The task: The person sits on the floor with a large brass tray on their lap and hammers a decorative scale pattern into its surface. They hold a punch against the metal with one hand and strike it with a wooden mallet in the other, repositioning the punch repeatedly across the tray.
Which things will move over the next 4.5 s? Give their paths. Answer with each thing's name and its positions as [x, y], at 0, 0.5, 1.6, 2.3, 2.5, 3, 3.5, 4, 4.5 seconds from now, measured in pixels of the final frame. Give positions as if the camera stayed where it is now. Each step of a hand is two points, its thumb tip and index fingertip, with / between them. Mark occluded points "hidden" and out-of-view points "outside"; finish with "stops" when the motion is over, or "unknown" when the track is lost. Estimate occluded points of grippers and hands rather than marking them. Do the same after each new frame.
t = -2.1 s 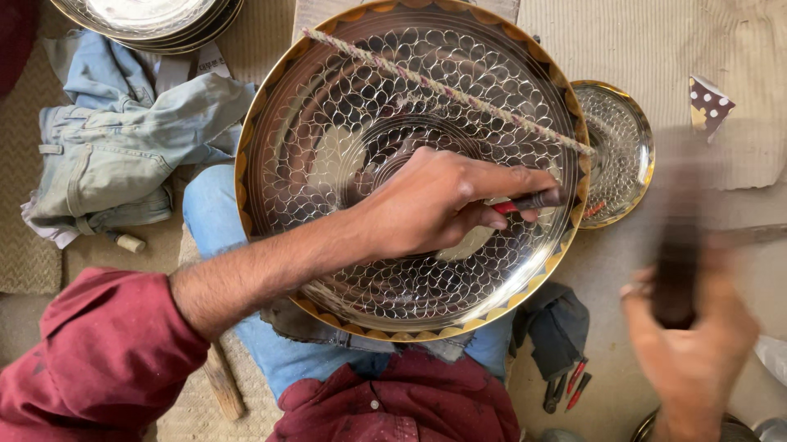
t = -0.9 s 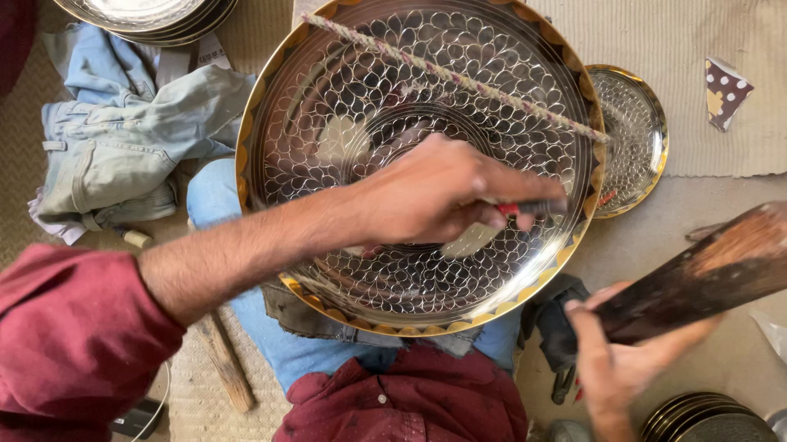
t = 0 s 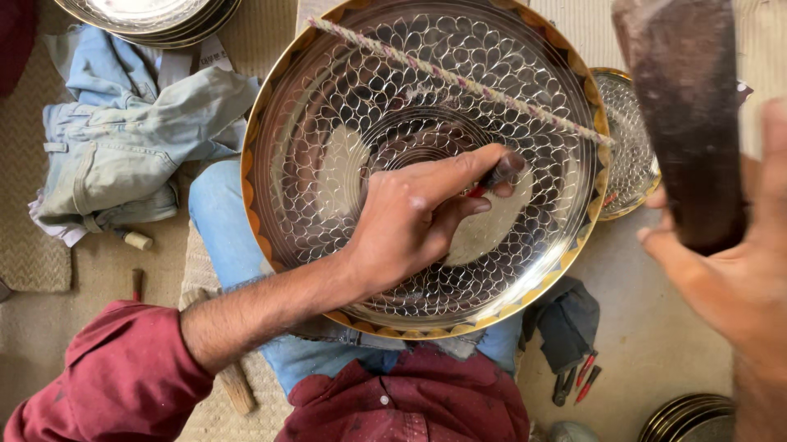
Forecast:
red-banded metal punch: [496, 176] [462, 166] [535, 238] [520, 278] [523, 267] [529, 234] [517, 205] [486, 180] [520, 218]
dark wooden mallet: [686, 123] [614, 141] [603, 264] [603, 325] [590, 297] [671, 268] [671, 234] [585, 191] [699, 341]
left hand: [474, 201]/[507, 146] [471, 190]/[472, 139] [504, 249]/[579, 230] [491, 279]/[554, 306] [489, 270]/[561, 289] [496, 242]/[567, 223] [493, 228]/[538, 180] [470, 205]/[497, 150] [494, 233]/[549, 197]
right hand: [659, 239]/[759, 141] [641, 252]/[661, 122] [576, 319]/[628, 297] [546, 326]/[618, 345] [552, 327]/[612, 327] [566, 303]/[657, 271] [607, 286]/[664, 251] [623, 274]/[644, 191] [642, 311]/[739, 312]

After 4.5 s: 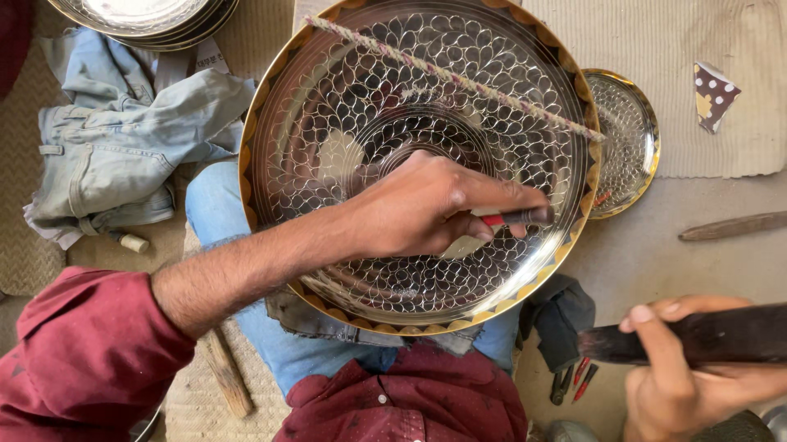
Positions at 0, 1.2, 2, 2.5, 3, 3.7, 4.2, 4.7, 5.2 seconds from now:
red-banded metal punch: [516, 217] [517, 265] [518, 238] [485, 199] [487, 200] [518, 252] [504, 280] [519, 132] [255, 77]
dark wooden mallet: [695, 339] [642, 343] [664, 321] [674, 202] [602, 220] [635, 298] [562, 312] [604, 360] [519, 336]
left hand: [491, 233]/[545, 196] [484, 270]/[555, 279] [472, 246]/[548, 228] [458, 214]/[502, 169] [474, 218]/[502, 173] [483, 262]/[551, 245] [476, 282]/[542, 289] [410, 162]/[496, 144] [279, 76]/[249, 99]
right hand: [638, 310]/[733, 309] [548, 331]/[637, 335] [566, 312]/[655, 309] [600, 284]/[689, 198] [604, 279]/[657, 217] [551, 321]/[623, 302] [539, 329]/[582, 336] [539, 322]/[581, 322] [543, 343]/[529, 293]

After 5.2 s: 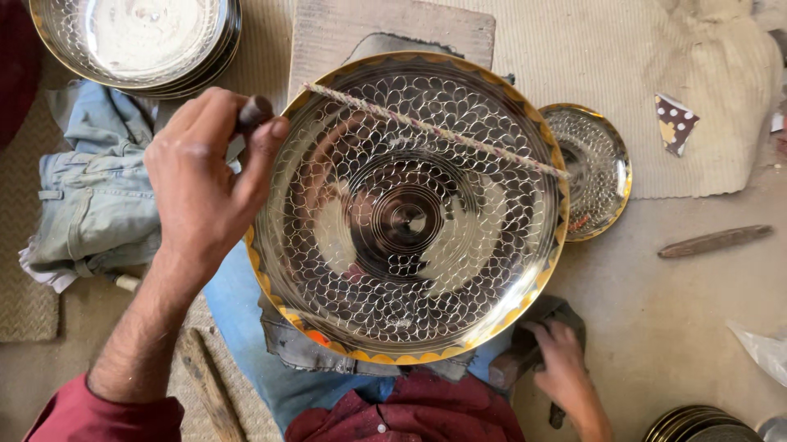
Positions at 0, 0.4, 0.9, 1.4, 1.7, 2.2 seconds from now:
red-banded metal punch: [251, 119] [280, 120] [297, 285] [270, 166] [268, 220] [374, 219]
left hand: [273, 117]/[245, 140] [280, 113]/[272, 118] [310, 270]/[292, 289] [273, 145]/[251, 179] [273, 199]/[254, 236] [365, 229]/[378, 205]
right hand: [541, 364]/[523, 314] [552, 189]/[570, 138] [554, 180]/[564, 132] [559, 196]/[556, 144] [575, 184]/[561, 140] [546, 305]/[535, 280]

